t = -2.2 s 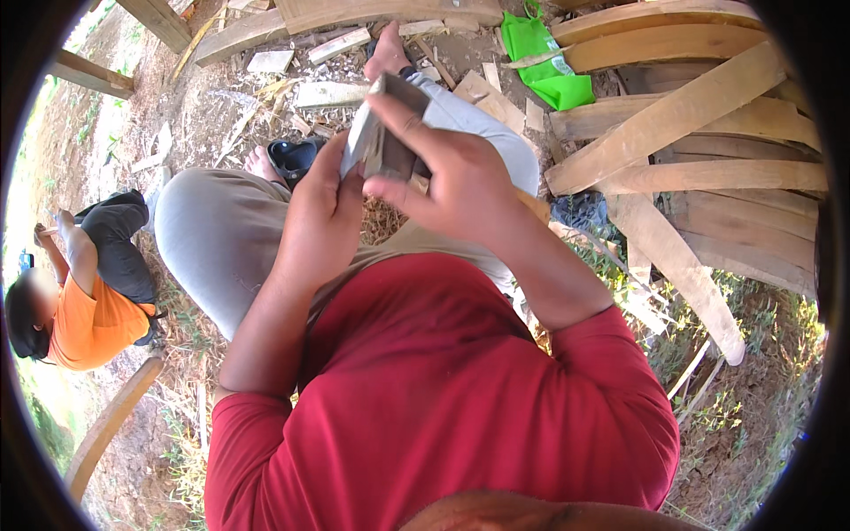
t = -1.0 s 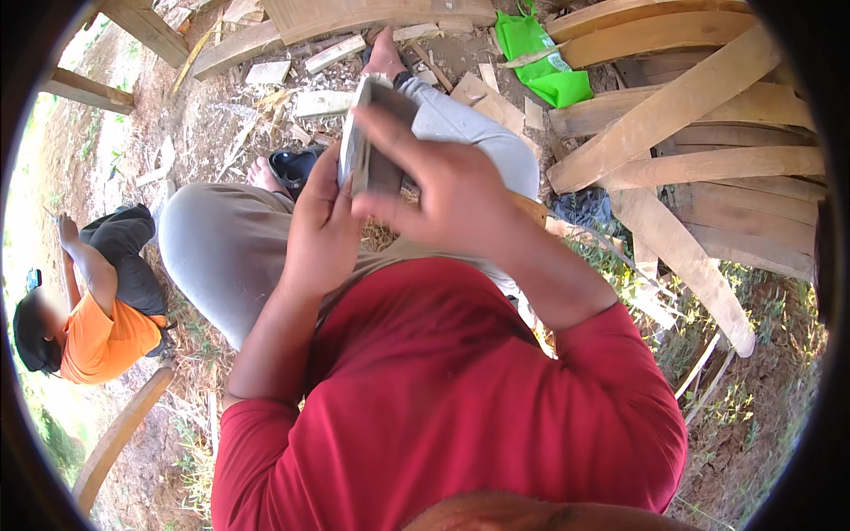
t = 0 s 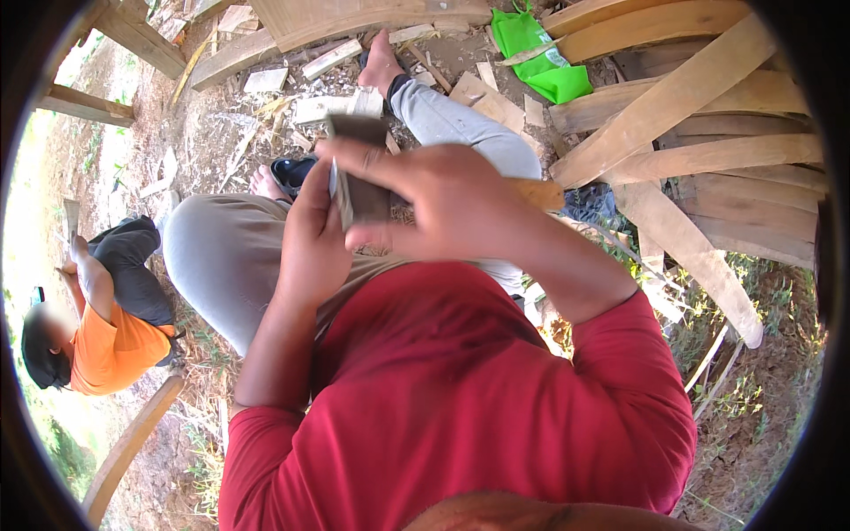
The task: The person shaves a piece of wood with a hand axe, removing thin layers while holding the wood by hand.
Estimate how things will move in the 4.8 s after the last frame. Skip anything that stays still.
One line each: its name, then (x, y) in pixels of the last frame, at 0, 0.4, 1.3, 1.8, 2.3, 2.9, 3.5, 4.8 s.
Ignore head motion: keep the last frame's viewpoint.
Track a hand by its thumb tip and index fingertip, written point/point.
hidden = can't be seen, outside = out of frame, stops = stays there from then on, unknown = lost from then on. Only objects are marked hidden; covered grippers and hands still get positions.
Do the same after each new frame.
hand axe with wooden handle: (372, 192) (373, 198) (372, 202) (383, 149) (416, 117) (386, 213) (390, 225) (418, 226)
thin pale piece of wood: (359, 113) (364, 116) (368, 114) (353, 152) (367, 134) (356, 131) (373, 129) (371, 143)
left hand: (358, 189)/(347, 146) (362, 200)/(354, 153) (374, 208)/(364, 163) (366, 201)/(353, 152) (354, 187)/(345, 155) (357, 180)/(362, 174) (372, 206)/(353, 182) (372, 185)/(371, 178)
right hand: (355, 228)/(335, 133) (360, 235)/(338, 147) (352, 250)/(327, 156) (360, 212)/(346, 119) (389, 143)/(390, 80) (378, 269)/(352, 166) (381, 281)/(344, 177) (403, 269)/(384, 176)

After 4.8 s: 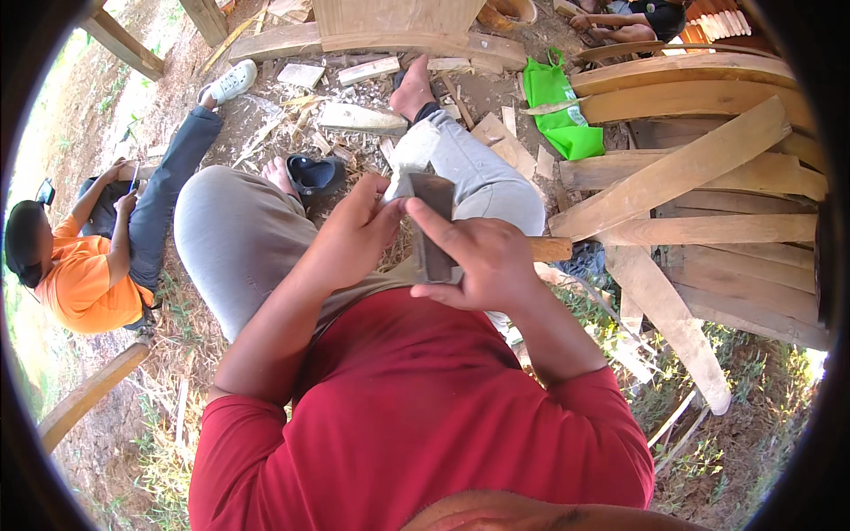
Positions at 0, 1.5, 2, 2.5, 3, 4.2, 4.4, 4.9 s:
hand axe with wooden handle: (438, 248) (421, 256) (427, 242) (415, 252) (432, 225) (525, 212) (519, 199) (473, 199)
thin pale piece of wood: (406, 162) (408, 158) (407, 162) (407, 162) (412, 152) (453, 178) (464, 198) (411, 212)
left hand: (399, 201)/(398, 195) (381, 200)/(403, 179) (371, 187)/(401, 170) (368, 184)/(398, 177) (372, 181)/(398, 172) (415, 232)/(424, 220) (431, 244)/(433, 215) (401, 212)/(394, 193)
right hand: (414, 286)/(419, 196) (415, 293)/(388, 207) (411, 292)/(391, 203) (405, 286)/(387, 193) (411, 286)/(387, 196) (495, 181)/(503, 171) (473, 202)/(497, 147) (452, 216)/(457, 149)

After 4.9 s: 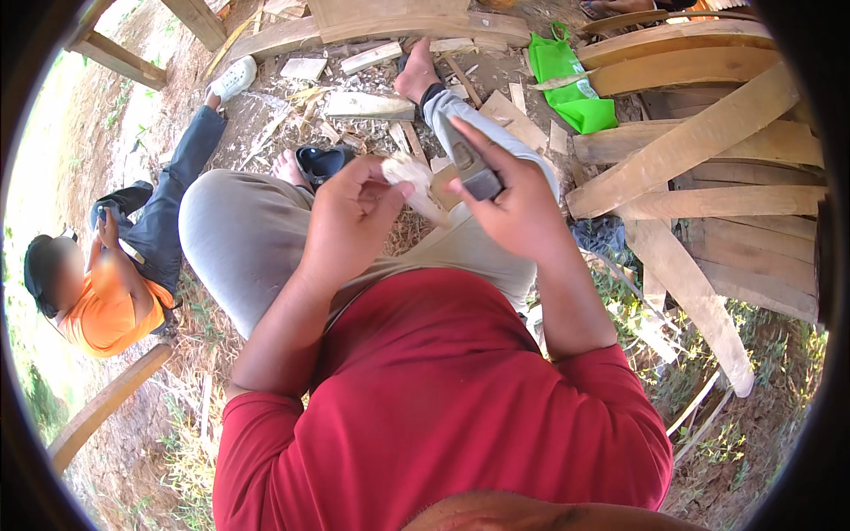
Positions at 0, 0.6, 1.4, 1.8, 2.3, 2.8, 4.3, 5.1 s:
hand axe with wooden handle: (478, 173) (518, 196) (462, 196) (444, 163) (360, 109) (355, 107) (382, 112) (392, 85)
thin pale piece of wood: (416, 190) (411, 185) (309, 92) (316, 88) (328, 116) (335, 116) (334, 111) (358, 106)
left hand: (405, 191)/(397, 172) (403, 190)/(390, 173) (270, 68)/(267, 64) (290, 89)/(288, 90) (321, 116)/(316, 125) (328, 114)/(319, 120) (323, 112)/(314, 114) (323, 127)/(330, 128)
right hand: (457, 191)/(456, 123) (509, 144)/(506, 155) (454, 197)/(449, 194) (432, 166)/(436, 170) (350, 111)/(363, 100) (343, 108)/(356, 95) (374, 99)/(371, 110) (374, 79)/(388, 77)

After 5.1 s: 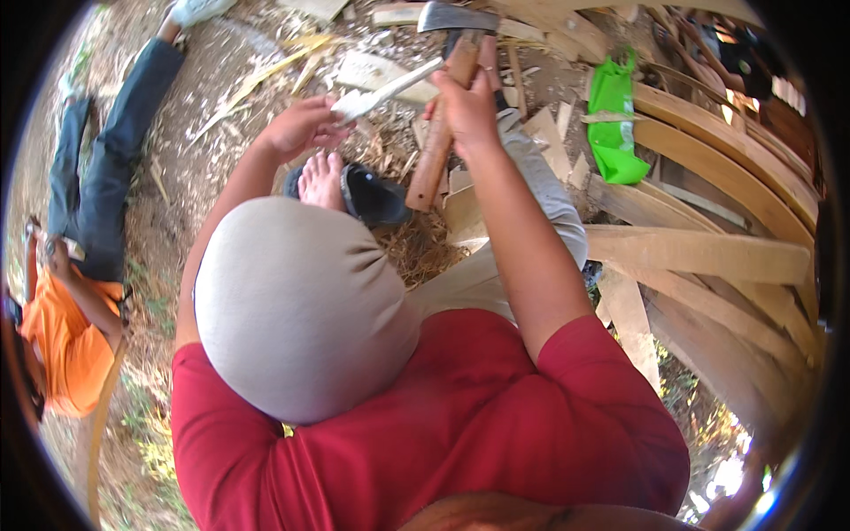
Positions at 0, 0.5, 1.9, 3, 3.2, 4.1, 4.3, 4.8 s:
hand axe with wooden handle: (452, 86) (422, 53) (421, 116) (369, 77) (367, 82) (366, 77) (369, 79) (372, 82)
thin pale piece of wood: (388, 90) (370, 118) (348, 76) (340, 74) stops
left hand: (332, 113)/(340, 111) (352, 114)/(365, 107) (324, 76)/(320, 64) (329, 70)/(312, 74) stops
right hand: (432, 72)/(446, 67) (394, 74)/(409, 51) (420, 142)/(433, 133) (386, 120)/(396, 99) (388, 120)/(399, 102) (387, 117)/(399, 102) (390, 118)/(402, 104) (392, 118)/(406, 101)

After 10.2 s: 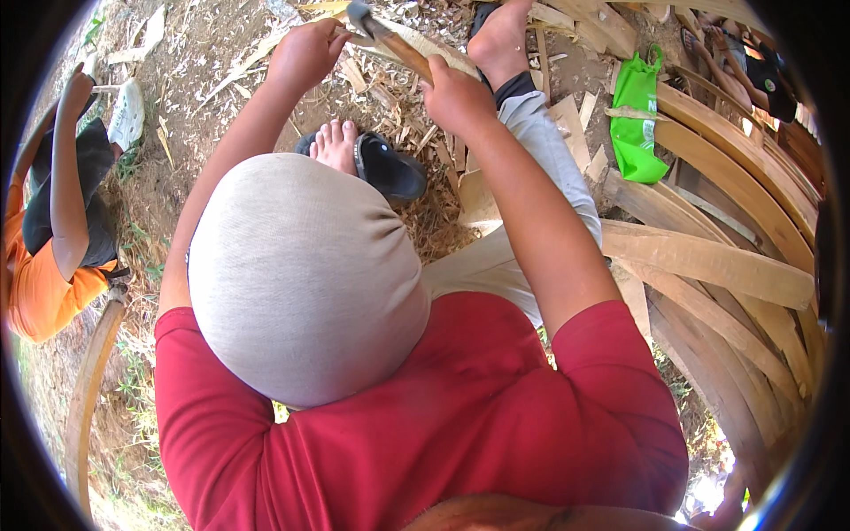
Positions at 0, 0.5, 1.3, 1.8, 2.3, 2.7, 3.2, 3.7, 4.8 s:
hand axe with wooden handle: (402, 50) (438, 45) (386, 51) (436, 49) (439, 55) (416, 62) (424, 56) (430, 46) (408, 62)
thin pale piece of wood: (361, 41) (349, 37) (342, 38) (339, 37) (355, 46) (355, 56) (357, 54) (363, 53) (353, 62)
left hand: (349, 35)/(334, 35) (334, 35)/(323, 37) (332, 34)/(317, 37) (302, 40)/(306, 45) (326, 51)/(330, 50) (330, 61)/(331, 62) (330, 57)/(332, 59) (331, 56)/(333, 59) (329, 61)/(329, 66)
right hand: (427, 84)/(436, 67) (431, 78)/(441, 71) (413, 84)/(425, 71) (422, 68)/(427, 69) (441, 91)/(456, 84) (423, 94)/(440, 79) (426, 93)/(441, 85) (428, 85)/(446, 76) (420, 96)/(434, 86)

